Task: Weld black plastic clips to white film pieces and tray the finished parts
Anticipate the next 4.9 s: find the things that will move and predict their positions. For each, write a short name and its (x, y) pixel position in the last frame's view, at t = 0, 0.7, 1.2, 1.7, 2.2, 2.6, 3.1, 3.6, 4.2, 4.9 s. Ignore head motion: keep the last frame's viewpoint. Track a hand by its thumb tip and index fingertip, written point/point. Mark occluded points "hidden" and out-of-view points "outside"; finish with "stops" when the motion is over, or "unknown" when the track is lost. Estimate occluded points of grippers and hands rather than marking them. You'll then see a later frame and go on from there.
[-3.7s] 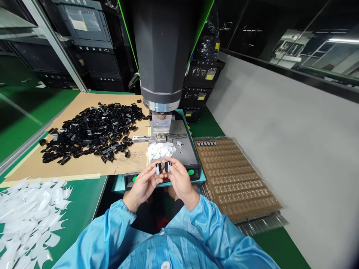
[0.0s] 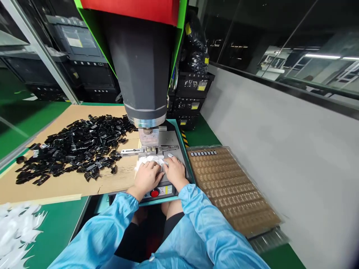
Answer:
black plastic clip: hidden hidden hidden hidden (108, 167) (136, 158) (152, 148) stops
black plastic clip: hidden hidden hidden hidden (85, 175) (87, 176) (95, 169) (124, 168) (146, 148) (148, 148)
white film piece: (158, 164) (151, 158) hidden hidden hidden hidden hidden hidden hidden hidden
left hand: (162, 172)/(159, 170) (151, 161)/(151, 161) (150, 154)/(151, 150) (137, 164)/(137, 157) (86, 180)/(89, 172) (90, 177)/(91, 171) (97, 173)/(97, 166) (123, 172)/(127, 172) (146, 150)/(148, 147) (127, 183)/(129, 168)
right hand: (165, 165)/(164, 161) (170, 160)/(167, 157) (154, 153)/(151, 148) (150, 155)/(149, 149) (110, 171)/(110, 167) (139, 159)/(136, 155) (153, 151)/(153, 147) (156, 152)/(153, 147) (157, 154)/(153, 148) (176, 174)/(174, 161)

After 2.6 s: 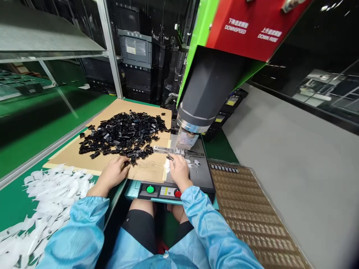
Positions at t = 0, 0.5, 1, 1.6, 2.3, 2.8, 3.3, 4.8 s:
black plastic clip: (170, 158) (183, 153) (183, 152) (185, 152) (185, 153) hidden hidden (185, 152)
black plastic clip: (127, 163) (137, 159) (157, 164) (179, 152) (181, 152) hidden hidden (180, 151)
left hand: (129, 165)/(129, 159) (138, 163)/(136, 157) (156, 168)/(158, 168) (178, 153)/(180, 151) (159, 179)/(162, 165) (150, 187)/(156, 172) (153, 186)/(156, 172) (184, 153)/(181, 152)
right hand: (172, 160)/(169, 155) (183, 155)/(183, 151) (186, 157)/(183, 152) (187, 159)/(183, 152) (203, 183)/(202, 170) (204, 188)/(203, 179) (199, 173)/(199, 168) (182, 153)/(184, 150)

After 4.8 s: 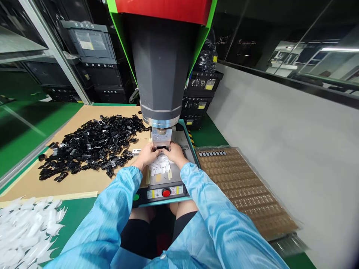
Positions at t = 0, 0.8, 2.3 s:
black plastic clip: (165, 148) (165, 179) (169, 187)
black plastic clip: (159, 148) (159, 180) (159, 187)
left hand: (163, 149)/(160, 149) (160, 187)/(156, 179) (157, 190)/(160, 183)
right hand: (163, 149)/(164, 146) (163, 183)/(166, 175) (168, 188)/(167, 179)

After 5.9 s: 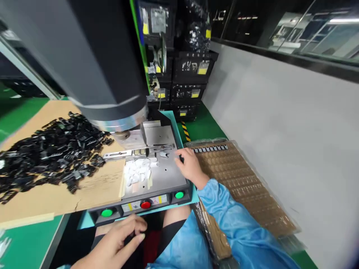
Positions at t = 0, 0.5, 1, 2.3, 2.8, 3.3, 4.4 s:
black plastic clip: hidden hidden hidden hidden hidden (58, 173) (140, 149)
black plastic clip: hidden hidden hidden hidden (67, 181) (70, 184) (101, 182)
white film piece: hidden (154, 161) (143, 171) hidden hidden hidden hidden
left hand: (142, 237)/(146, 232) (133, 189)/(135, 185) (131, 177)/(134, 173) (86, 181)/(81, 171) (70, 183)/(66, 177) (76, 187)/(68, 173) (103, 184)/(100, 184)
right hand: (177, 158)/(175, 154) (156, 165)/(154, 166) (143, 173)/(147, 173) (121, 165)/(117, 158) (66, 181)/(63, 177) (72, 172)/(72, 171) (145, 154)/(142, 148)

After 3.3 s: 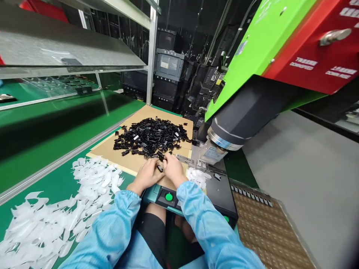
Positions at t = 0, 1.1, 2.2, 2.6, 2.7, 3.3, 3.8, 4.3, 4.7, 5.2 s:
black plastic clip: (162, 158) (207, 168) stops
black plastic clip: (159, 167) (178, 177) (197, 167) (188, 150) hidden hidden hidden hidden hidden hidden
black plastic clip: hidden hidden hidden hidden hidden (185, 152) (191, 153) (203, 166) stops
left hand: (162, 172)/(160, 160) (180, 179)/(176, 178) (198, 169)/(197, 167) (186, 151)/(188, 147) (188, 152)/(190, 149) (185, 149)/(185, 148) (191, 155)/(190, 153) (204, 171)/(204, 167) (196, 179)/(195, 169) (172, 197)/(179, 184)
right hand: (166, 161)/(165, 160) (208, 173)/(206, 167) (209, 177)/(206, 168) (209, 178)/(206, 168) (209, 178)/(206, 168) (210, 177)/(206, 168) (209, 178)/(206, 168) (209, 175)/(206, 169) (218, 187)/(218, 175) (231, 226)/(227, 206)

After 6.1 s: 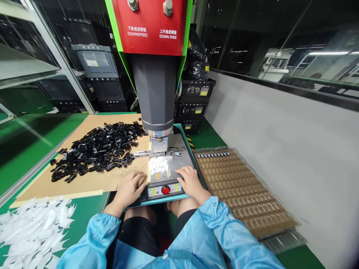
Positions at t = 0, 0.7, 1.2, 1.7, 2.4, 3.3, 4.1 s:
black plastic clip: (163, 150) (163, 150) (163, 150) (163, 149) (161, 173) (163, 181) (162, 183)
black plastic clip: (158, 150) (158, 150) (158, 150) (158, 149) (157, 174) (154, 184) (154, 186)
left hand: (146, 183)/(146, 177) (153, 170)/(153, 167) (154, 160)/(152, 157) (160, 152)/(160, 149) (158, 179)/(156, 174) (152, 184)/(156, 179) (153, 185)/(158, 181)
right hand: (179, 178)/(175, 172) (170, 172)/(168, 169) (172, 163)/(170, 162) (162, 152)/(164, 148) (161, 179)/(161, 171) (165, 180)/(163, 173) (162, 185)/(162, 176)

